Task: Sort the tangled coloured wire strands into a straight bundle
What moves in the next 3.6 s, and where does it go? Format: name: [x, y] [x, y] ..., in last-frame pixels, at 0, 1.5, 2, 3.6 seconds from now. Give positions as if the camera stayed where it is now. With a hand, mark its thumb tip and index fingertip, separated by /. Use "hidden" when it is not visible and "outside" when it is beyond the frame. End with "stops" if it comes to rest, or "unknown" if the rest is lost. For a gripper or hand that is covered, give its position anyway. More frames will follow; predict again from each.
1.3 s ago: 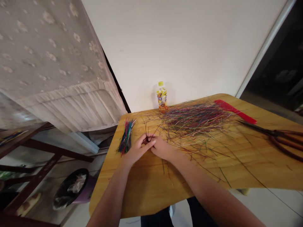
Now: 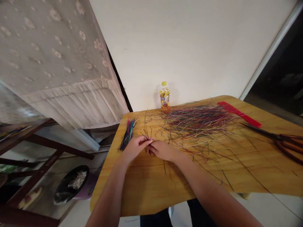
small bundle of dark wire strands: [148, 139] [147, 141] [149, 139] [148, 154]
left hand: [152, 141]/[153, 141] [149, 140]/[146, 146] [151, 140]/[150, 144] [155, 148]/[151, 148]
right hand: [151, 148]/[148, 154] [148, 147]/[148, 154] [152, 144]/[150, 147] unknown

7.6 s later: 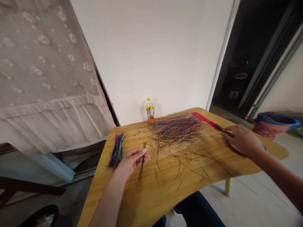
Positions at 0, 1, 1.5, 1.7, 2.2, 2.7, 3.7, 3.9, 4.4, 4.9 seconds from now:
small bundle of dark wire strands: [143, 163] [168, 172] [147, 152] [144, 151] [142, 150] [141, 150] [140, 143] [139, 141] [130, 142] [130, 142]
left hand: [147, 150]/[146, 155] [168, 171]/[166, 177] [150, 151]/[148, 155] [148, 150]/[146, 154] [146, 148]/[144, 151] [145, 147]/[143, 151] [142, 144]/[141, 147] [142, 142]/[140, 146] [133, 141]/[132, 144] [134, 142]/[133, 145]
right hand: [218, 134]/[221, 134] [178, 161]/[182, 173] [225, 176]/[226, 172] [209, 173]/[207, 173] [186, 160]/[184, 156] [175, 150]/[173, 151] [136, 135]/[141, 142] [137, 132]/[139, 139] [146, 144]/[148, 145] [150, 144]/[147, 147]

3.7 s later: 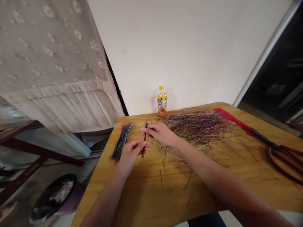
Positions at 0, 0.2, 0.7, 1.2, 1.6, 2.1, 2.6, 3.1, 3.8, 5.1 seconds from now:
small bundle of dark wire strands: [144, 139] [143, 137] [134, 136] [134, 136] [134, 136] [135, 137] [135, 137] [143, 141] [141, 140] [143, 136]
left hand: [147, 141]/[146, 143] [147, 139]/[145, 142] [137, 136]/[137, 138] [138, 137]/[137, 140] [138, 136]/[137, 140] [139, 137]/[138, 140] [139, 137]/[138, 140] [145, 141]/[147, 141] [143, 140]/[145, 139] [144, 142]/[143, 142]
right hand: [140, 130]/[146, 138] [142, 126]/[144, 134] [152, 139]/[154, 141] [157, 140]/[153, 142] [157, 141]/[154, 143] [157, 140]/[153, 141] [154, 140]/[152, 141] [150, 137]/[148, 138] [147, 138]/[146, 138] [140, 137]/[144, 143]

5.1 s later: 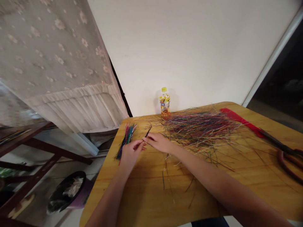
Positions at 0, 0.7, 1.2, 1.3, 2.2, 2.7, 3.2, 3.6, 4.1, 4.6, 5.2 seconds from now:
left hand: [146, 143]/[146, 144] [144, 142]/[145, 142] [143, 143]/[144, 142] [145, 143]/[145, 144] [143, 142]/[145, 142] [145, 142]/[144, 146] [143, 141]/[142, 136] [145, 142]/[147, 140] [146, 146]/[148, 151] [147, 146]/[147, 149] [140, 140]/[141, 150]

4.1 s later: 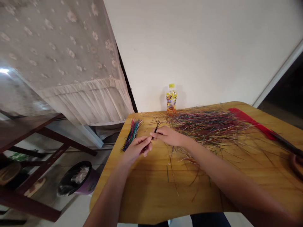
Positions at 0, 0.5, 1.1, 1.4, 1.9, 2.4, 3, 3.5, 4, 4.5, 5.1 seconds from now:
left hand: [153, 140]/[154, 145] [153, 140]/[153, 143] [147, 133]/[147, 143] [150, 133]/[147, 144] [148, 136]/[152, 133] [150, 140]/[152, 141] [148, 136]/[151, 137] [146, 137]/[150, 136] [146, 136]/[149, 136] [150, 136]/[151, 137] [152, 136]/[153, 139]
right hand: [150, 135]/[154, 142] [149, 136]/[156, 139] [148, 131]/[151, 139] [149, 135]/[152, 143] [151, 129]/[155, 138] [153, 138]/[152, 139] [150, 129]/[155, 135] [148, 131]/[152, 134] [146, 133]/[149, 136] [151, 132]/[153, 137] [152, 130]/[155, 136]

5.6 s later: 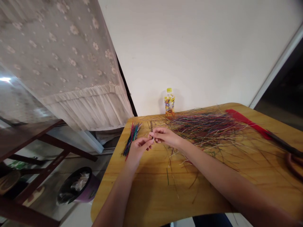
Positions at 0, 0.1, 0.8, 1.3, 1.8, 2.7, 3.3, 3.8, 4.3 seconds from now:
right hand: [150, 135]/[153, 140] [150, 136]/[153, 140] [149, 134]/[155, 139] [150, 137]/[154, 138] [156, 131]/[157, 133] [151, 133]/[155, 138] [150, 134]/[154, 140] [150, 135]/[153, 141] [151, 130]/[155, 136]

